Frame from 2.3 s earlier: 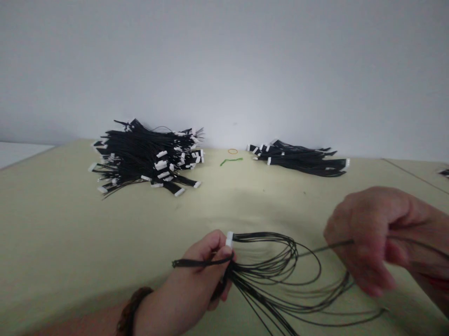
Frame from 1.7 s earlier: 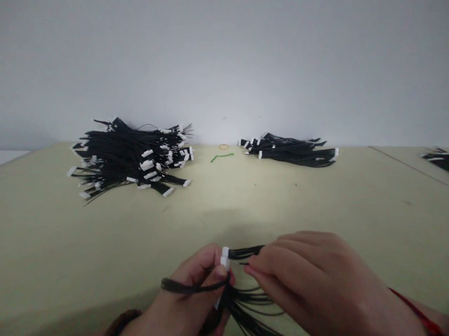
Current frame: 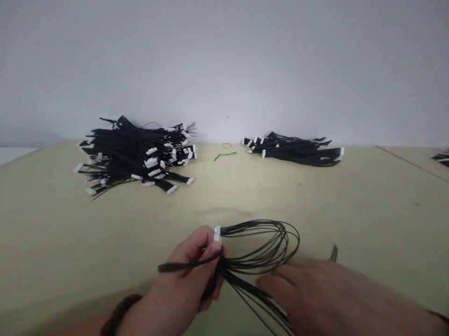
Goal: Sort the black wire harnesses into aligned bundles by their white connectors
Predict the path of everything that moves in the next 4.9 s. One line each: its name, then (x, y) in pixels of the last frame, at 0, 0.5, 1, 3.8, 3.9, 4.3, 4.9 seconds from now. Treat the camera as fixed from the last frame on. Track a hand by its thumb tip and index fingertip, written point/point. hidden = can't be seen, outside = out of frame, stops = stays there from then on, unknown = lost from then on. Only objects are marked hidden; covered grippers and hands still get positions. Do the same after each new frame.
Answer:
black wire harness with white connectors: (228, 264) (235, 276) (234, 274) (236, 272) (236, 273) (235, 280) (235, 271)
left hand: (228, 241)/(222, 262) (235, 253)/(227, 277) (232, 251)/(225, 267) (234, 250)/(225, 271) (234, 252)/(226, 270) (240, 258)/(229, 278) (232, 248)/(225, 266)

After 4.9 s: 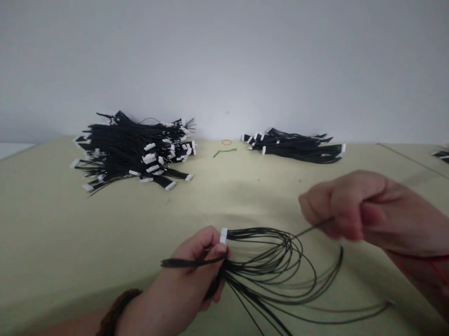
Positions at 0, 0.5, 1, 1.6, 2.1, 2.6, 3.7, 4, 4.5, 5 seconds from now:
black wire harness with white connectors: (232, 267) (235, 281) (235, 280) (239, 292) (234, 268) (231, 264) (235, 272) (234, 273) (238, 283) (240, 285)
left hand: (230, 244)/(223, 262) (237, 253)/(232, 271) (232, 246)/(230, 269) (242, 268)/(231, 294) (233, 243)/(227, 264) (230, 243)/(225, 256) (232, 246)/(224, 270) (231, 247)/(226, 268) (237, 255)/(227, 275) (238, 258)/(229, 279)
right hand: (357, 207)/(357, 230) (268, 265)/(272, 280) (268, 265)/(283, 288) (260, 272)/(265, 297) unknown

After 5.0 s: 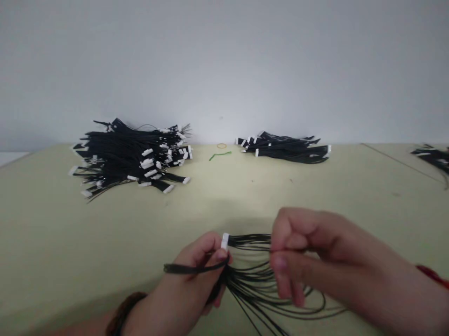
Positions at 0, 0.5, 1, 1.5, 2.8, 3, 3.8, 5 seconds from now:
black wire harness with white connectors: (234, 273) (234, 282) (234, 284) (236, 280) (228, 259) (229, 261) (232, 268) (235, 283)
left hand: (232, 251)/(225, 271) (237, 254)/(229, 279) (237, 258)/(227, 279) (241, 254)/(231, 274) (228, 240)/(221, 253) (227, 239)/(220, 257) (230, 246)/(222, 262) (234, 254)/(231, 273)
right hand: (270, 257)/(282, 269) (269, 271)/(273, 291) (262, 265)/(266, 282) (257, 260)/(257, 271) (319, 290)/(319, 314) (304, 295)/(287, 305) (319, 239)/(310, 236) (273, 283)/(260, 292)

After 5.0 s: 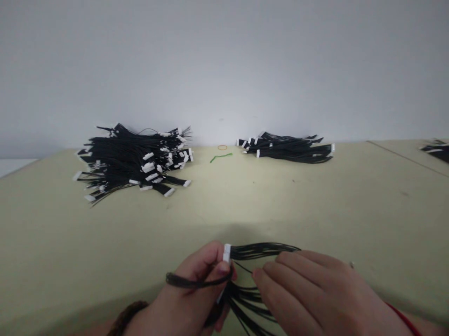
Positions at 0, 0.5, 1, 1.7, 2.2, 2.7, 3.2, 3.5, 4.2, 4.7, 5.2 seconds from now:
black wire harness with white connectors: (235, 291) (236, 294) (237, 297) (225, 261) (231, 273) (233, 274) (234, 284) (235, 292) (238, 298) (226, 267) (229, 272)
left hand: (234, 260)/(231, 280) (235, 263)/(229, 289) (242, 264)/(236, 288) (223, 239)/(217, 254) (228, 250)/(221, 270) (234, 252)/(225, 264) (233, 255)/(226, 277) (236, 266)/(227, 288) (238, 265)/(230, 292) (227, 244)/(218, 262) (230, 247)/(221, 268)
right hand: (275, 292)/(261, 301) (271, 296)/(264, 313) (257, 281)/(254, 295) (305, 299)/(299, 314) (248, 291)/(252, 315) (327, 226)/(326, 234) (260, 268)/(270, 289) (265, 273)/(265, 289) (247, 257)/(250, 253) (270, 272)/(280, 277) (258, 298)/(261, 307)

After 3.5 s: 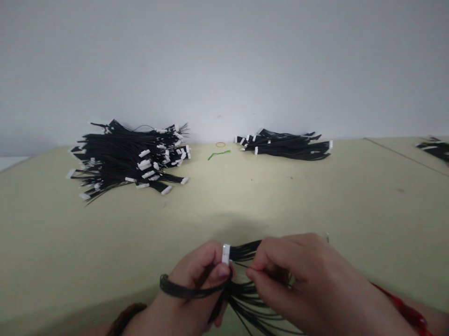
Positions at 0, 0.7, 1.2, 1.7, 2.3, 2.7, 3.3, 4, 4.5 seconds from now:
black wire harness with white connectors: (234, 289) (237, 295) (225, 264) (228, 270) (231, 279) (229, 272) (233, 287) (235, 293) (240, 306)
left hand: (235, 263)/(226, 286) (237, 262)/(229, 289) (226, 242)/(216, 259) (229, 244)/(220, 266) (234, 253)/(223, 276) (231, 250)/(221, 266) (233, 259)/(227, 278) (237, 262)/(227, 285) (244, 276)/(237, 301)
right hand: (264, 270)/(264, 286) (246, 255)/(249, 250) (270, 269)/(280, 274) (257, 295)/(260, 304) (251, 290)/(251, 310) (319, 254)/(327, 283) (259, 265)/(269, 283) (257, 277)/(275, 304) (256, 298)/(253, 306)

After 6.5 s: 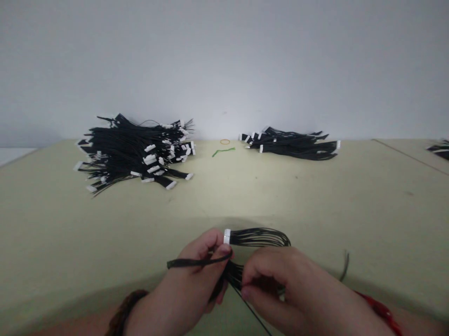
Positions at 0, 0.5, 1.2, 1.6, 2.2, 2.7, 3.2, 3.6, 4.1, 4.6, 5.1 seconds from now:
black wire harness with white connectors: (234, 273) (235, 270) (235, 277) (235, 276) (236, 278) (242, 292) (230, 260) (226, 257) (233, 272) (233, 264) (238, 280)
left hand: (237, 248)/(230, 263) (235, 247)/(227, 261) (234, 246)/(229, 268) (232, 247)/(227, 268) (237, 252)/(229, 277) (242, 264)/(236, 287) (230, 242)/(222, 248) (225, 234)/(220, 244) (231, 245)/(225, 270) (232, 240)/(225, 251) (236, 250)/(232, 266)
right hand: (254, 285)/(249, 298) (327, 187)/(336, 198) (281, 264)/(284, 285) (283, 267)/(283, 288) (267, 259)/(276, 282) (272, 263)/(270, 290) (260, 239)/(265, 213) (292, 287)/(287, 308) (257, 282)/(271, 310) (333, 220)/(324, 230) (272, 267)/(275, 283)

